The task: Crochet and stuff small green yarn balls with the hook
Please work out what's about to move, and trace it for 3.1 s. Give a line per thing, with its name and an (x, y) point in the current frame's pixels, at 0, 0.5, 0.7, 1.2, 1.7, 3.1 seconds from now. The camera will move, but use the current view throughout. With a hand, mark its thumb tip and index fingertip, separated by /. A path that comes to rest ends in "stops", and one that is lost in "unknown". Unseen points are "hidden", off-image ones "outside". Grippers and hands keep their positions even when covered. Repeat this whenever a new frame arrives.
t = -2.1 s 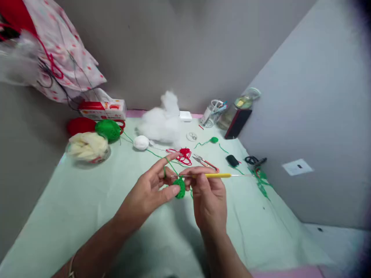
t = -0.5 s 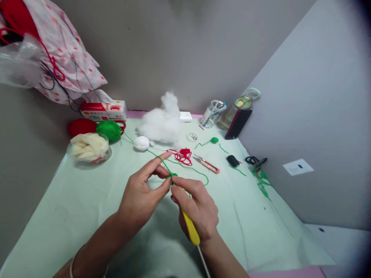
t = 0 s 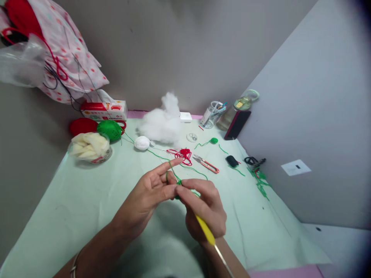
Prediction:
yellow-handled crochet hook: (205, 229) (217, 176) (212, 179) (213, 172) (210, 168) (179, 168)
green crochet ball in progress: (179, 188) (175, 187) (180, 185) (175, 187) (178, 188) (163, 181)
left hand: (180, 182)/(182, 158) (177, 181)/(179, 157) (181, 181)/(180, 157) (180, 182)/(180, 154) (183, 184)/(184, 160) (169, 166)/(172, 168)
right hand: (181, 197)/(176, 191) (201, 174)/(191, 176) (193, 176)/(185, 177) (203, 170)/(192, 174) (204, 166)/(196, 172) (169, 167)/(167, 172)

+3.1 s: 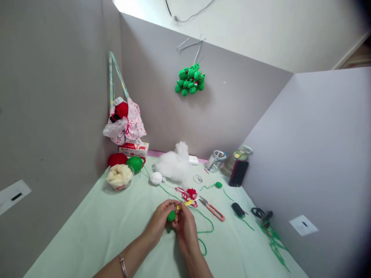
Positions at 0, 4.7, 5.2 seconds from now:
yellow-handled crochet hook: (187, 204) (180, 206) (180, 214)
green crochet ball in progress: (172, 215) (163, 220) (165, 226)
right hand: (180, 200)/(176, 207) (167, 209)/(167, 208) (112, 270)/(122, 255)

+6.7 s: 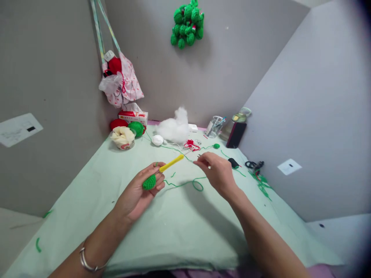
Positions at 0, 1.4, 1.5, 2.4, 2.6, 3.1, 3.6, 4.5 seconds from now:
yellow-handled crochet hook: (172, 163) (213, 212) (211, 213) (221, 215) (220, 214) (222, 233) (220, 223) (231, 215)
green crochet ball in progress: (150, 182) (183, 225) (180, 220) (191, 218) (191, 220) (193, 221) (190, 222) (187, 218)
left hand: (160, 167)/(161, 164) (194, 196)/(195, 201) (190, 193)/(192, 199) (192, 213)/(191, 188) (192, 214)/(189, 185) (187, 225)/(182, 190) (191, 211)/(178, 178) (191, 208)/(187, 186)
right hand: (196, 160)/(199, 164) (206, 210)/(194, 197) (202, 207)/(191, 201) (204, 207)/(194, 207) (204, 208)/(194, 210) (197, 229)/(201, 234) (199, 217)/(191, 215) (209, 210)/(200, 212)

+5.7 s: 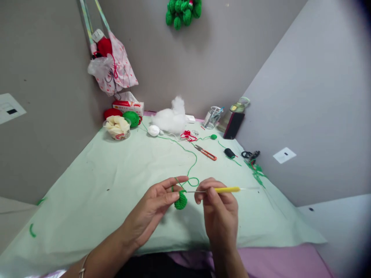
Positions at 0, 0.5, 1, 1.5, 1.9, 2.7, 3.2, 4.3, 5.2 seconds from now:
yellow-handled crochet hook: (224, 190) (264, 161) (207, 168) stops
green crochet ball in progress: (180, 201) (176, 194) (176, 146) (192, 147) (177, 157) (164, 155) (166, 157) (171, 160) (171, 160)
small wad of white stuffing: hidden hidden hidden hidden hidden hidden hidden (172, 95) (145, 85)
left hand: (184, 192)/(187, 180) (180, 185)/(177, 181) (178, 141)/(173, 140) (181, 174)/(183, 173) (172, 156)/(172, 154) (163, 156)/(164, 153) (166, 158)/(170, 151) (163, 118)/(161, 115) (147, 92)/(150, 95)
right hand: (205, 188)/(197, 190) (246, 152)/(239, 151) (203, 150)/(197, 149) (192, 149)/(189, 145) (180, 156)/(175, 155) (170, 158)/(173, 169) (170, 161)/(172, 156) (179, 95)/(181, 93) unknown

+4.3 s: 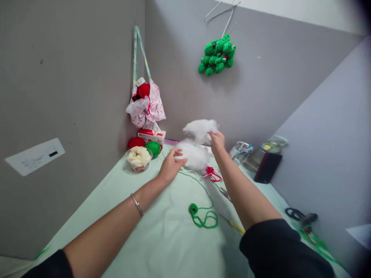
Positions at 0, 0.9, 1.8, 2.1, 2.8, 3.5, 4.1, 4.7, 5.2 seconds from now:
green crochet ball in progress: (193, 208) (193, 208) (193, 208) (193, 208) (193, 205) (190, 202) (189, 208) (195, 196) (190, 197)
small wad of white stuffing: (196, 128) (174, 124) (176, 180) (168, 194) (184, 213) (182, 209) (198, 206) (195, 217) (189, 218)
wispy tuft of white stuffing: (209, 128) hidden (194, 130) (188, 136) stops
left hand: (188, 157)/(186, 151) (176, 130)/(178, 132) (182, 168)/(184, 183) (183, 183)/(177, 177) (203, 221)/(199, 205) (201, 215)/(194, 209) (198, 209)/(208, 208) (194, 203)/(193, 205) (193, 205)/(191, 200)

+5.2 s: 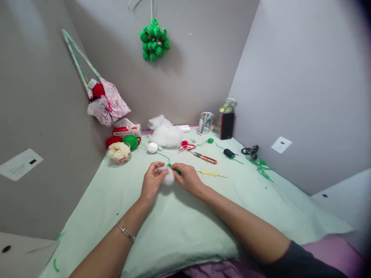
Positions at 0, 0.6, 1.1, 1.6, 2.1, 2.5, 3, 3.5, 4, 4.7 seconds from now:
left hand: (167, 167)/(166, 165) (168, 168)/(168, 167) (166, 168)/(165, 165) (171, 169)/(169, 171) (168, 167)/(168, 168) (171, 169)/(169, 170) (167, 167)/(167, 168) (173, 170)/(170, 171) (168, 166)/(167, 170) (171, 171)/(164, 173)
right hand: (173, 172)/(168, 172) (171, 173)/(169, 176) (169, 178)/(168, 181) (176, 171)/(178, 174) (172, 176)/(172, 178) (174, 171)/(179, 175) (171, 177)/(172, 179) (173, 168)/(178, 174) (173, 171)/(175, 173) (171, 179)/(172, 182)

